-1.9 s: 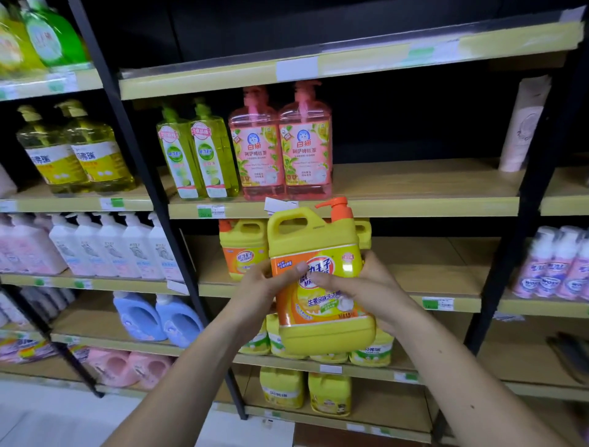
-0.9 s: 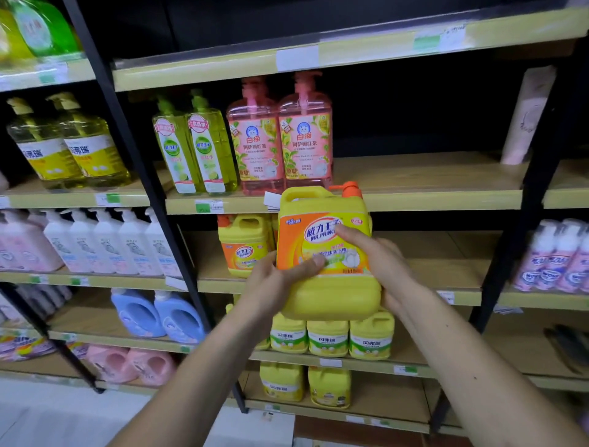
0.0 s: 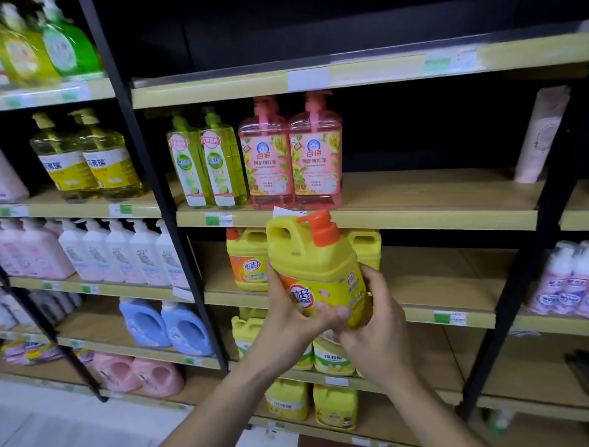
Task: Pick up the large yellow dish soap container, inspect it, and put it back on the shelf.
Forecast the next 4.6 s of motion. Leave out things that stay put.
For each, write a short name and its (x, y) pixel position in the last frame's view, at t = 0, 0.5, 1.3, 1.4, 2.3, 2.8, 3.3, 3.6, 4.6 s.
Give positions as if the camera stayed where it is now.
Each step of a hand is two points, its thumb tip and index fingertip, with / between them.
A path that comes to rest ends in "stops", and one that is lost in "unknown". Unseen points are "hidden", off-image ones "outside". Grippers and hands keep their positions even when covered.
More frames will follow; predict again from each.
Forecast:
large yellow dish soap jug with orange pump: (318, 272) (291, 296) (332, 327) (325, 332) (339, 318) (353, 346) (354, 331) (350, 301) (289, 262)
large yellow dish soap jug with orange pump: hidden (304, 245) (304, 245) (304, 245) (288, 233) (296, 242) (292, 247) (275, 253) (214, 277)
left hand: (348, 314)/(301, 257) (287, 279)/(311, 272) (304, 362)/(296, 298) (305, 359)/(297, 302) (286, 270)/(298, 245) (307, 252)/(305, 233) (296, 288)/(290, 257) (281, 302)/(273, 266) (221, 332)/(210, 314)
right hand: (318, 308)/(347, 268) (327, 293)/(328, 268) (342, 352)/(343, 303) (343, 346)/(344, 309) (333, 350)/(352, 310) (344, 378)/(368, 333) (348, 362)/(376, 315) (344, 329)/(369, 286) (284, 279)/(305, 254)

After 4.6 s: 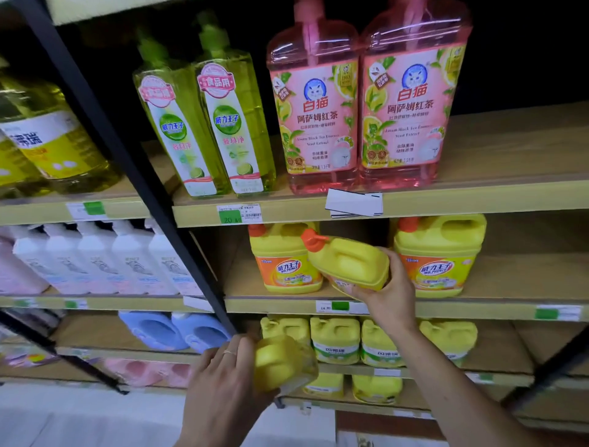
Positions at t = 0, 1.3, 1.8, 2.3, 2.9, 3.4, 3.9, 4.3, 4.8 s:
large yellow dish soap jug with orange pump: (348, 265) (350, 252) (347, 249) (345, 245) (370, 255) (411, 271) (411, 271) hidden hidden
large yellow dish soap jug with orange pump: (283, 364) (311, 381) (313, 378) (310, 377) (410, 320) outside outside (524, 348) (405, 359)
left hand: (272, 383)/(250, 354) (311, 435)/(289, 372) (311, 412)/(290, 375) (315, 412)/(294, 374) (446, 284)/(413, 173) outside/(535, 288) outside/(533, 302) (502, 301)/(471, 269) (382, 327)/(374, 258)
right hand: (343, 288)/(372, 252) (374, 253)/(371, 234) unknown

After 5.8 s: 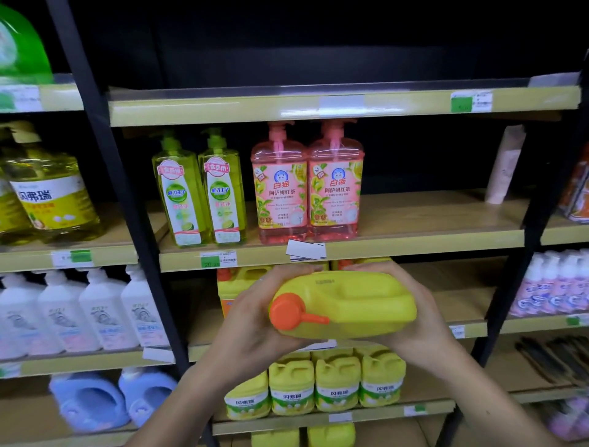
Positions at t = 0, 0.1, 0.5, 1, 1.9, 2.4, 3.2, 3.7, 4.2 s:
large yellow dish soap jug with orange pump: (345, 304) (344, 286) (344, 287) (337, 250) (318, 260) (321, 261) (330, 281) (319, 306) (357, 334)
left hand: (323, 334)/(309, 269) (325, 297)/(297, 262) (296, 254)/(315, 252) (298, 222)/(307, 230) (307, 237)/(305, 245) (308, 234)/(313, 246) (323, 274)/(312, 253) (334, 304)/(306, 289) (384, 345)/(339, 303)
right hand: (348, 327)/(355, 266) (347, 315)/(360, 263) (365, 271)/(356, 249) (374, 237)/(319, 245) (352, 248)/(363, 218) (352, 245)/(361, 223) (352, 318)/(345, 270) (345, 383)/(352, 277) (363, 391)/(324, 343)

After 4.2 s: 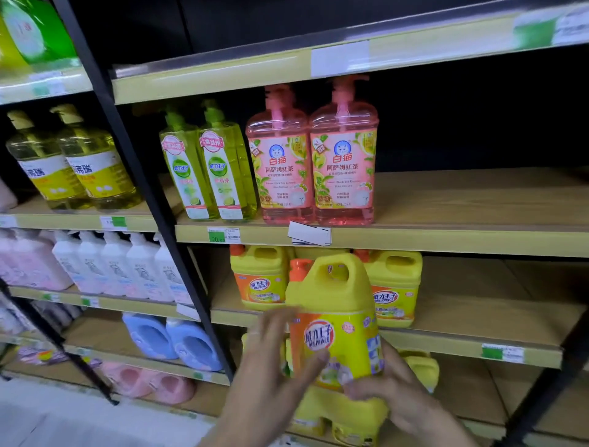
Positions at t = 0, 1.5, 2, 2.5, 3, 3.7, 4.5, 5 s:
large yellow dish soap jug with orange pump: (337, 336) (325, 284) (328, 284) (322, 283) stops
large yellow dish soap jug with orange pump: (391, 288) (377, 282) (380, 282) (388, 297) (588, 372) outside (484, 314) (427, 286)
left hand: (335, 362)/(306, 301) (308, 290)/(329, 253) (323, 276)/(329, 252) (381, 342)/(359, 273) (524, 344)/(496, 315) outside/(580, 294) (445, 235)/(424, 233) (400, 314)/(380, 230)
right hand: (311, 404)/(297, 339) (386, 309)/(416, 283) (384, 310)/(402, 284) (391, 331)/(416, 289) (542, 347)/(531, 319) outside (457, 275)/(456, 245) (428, 315)/(458, 244)

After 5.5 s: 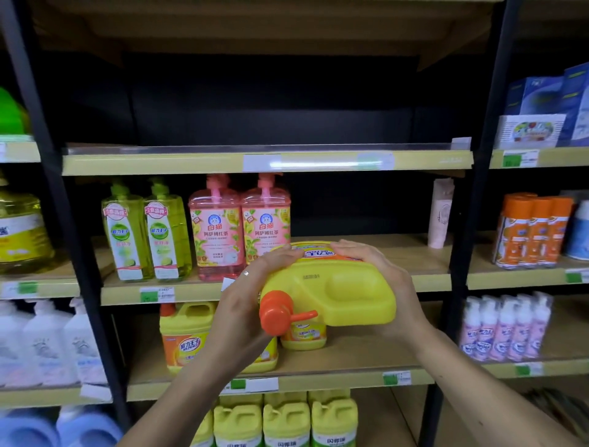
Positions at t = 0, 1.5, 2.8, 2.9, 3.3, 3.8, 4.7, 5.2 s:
large yellow dish soap jug with orange pump: (329, 290) (315, 291) (308, 273) (294, 277) (308, 282) (307, 279) (316, 312) (317, 287)
left hand: (291, 307)/(291, 257) (301, 269)/(303, 270) (321, 272)/(301, 254) (320, 286)/(299, 264) (289, 282)/(294, 276) (303, 291)/(287, 271) (310, 293)/(291, 293) (265, 257)/(295, 270)
right hand: (333, 297)/(340, 249) (319, 251)/(305, 263) (307, 254)/(304, 269) (328, 252)/(302, 261) (313, 283)/(304, 280) (311, 302)/(322, 263) (327, 275)/(306, 292) unknown

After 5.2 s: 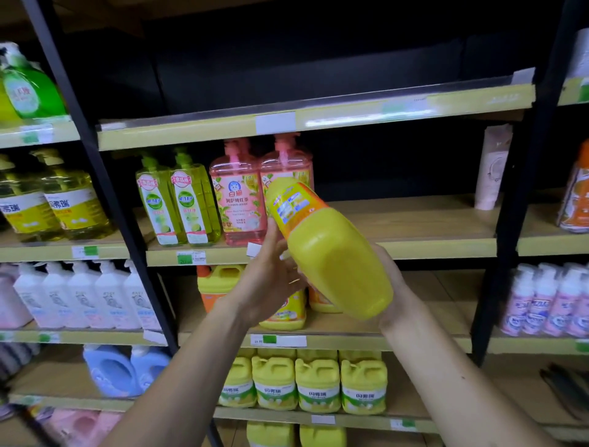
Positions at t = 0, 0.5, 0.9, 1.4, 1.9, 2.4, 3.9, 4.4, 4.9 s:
large yellow dish soap jug with orange pump: (329, 251) (367, 275) (353, 275) (375, 276) (345, 289) (324, 320) hidden hidden (339, 282)
large yellow dish soap jug with orange pump: (320, 300) hidden hidden hidden hidden (345, 276) (409, 275) (399, 278) (389, 276)
left hand: (274, 221)/(309, 234) (368, 303)/(331, 225) (361, 306)/(324, 241) (377, 310)/(347, 245) (353, 286)/(324, 251) (334, 349)/(301, 303) unknown

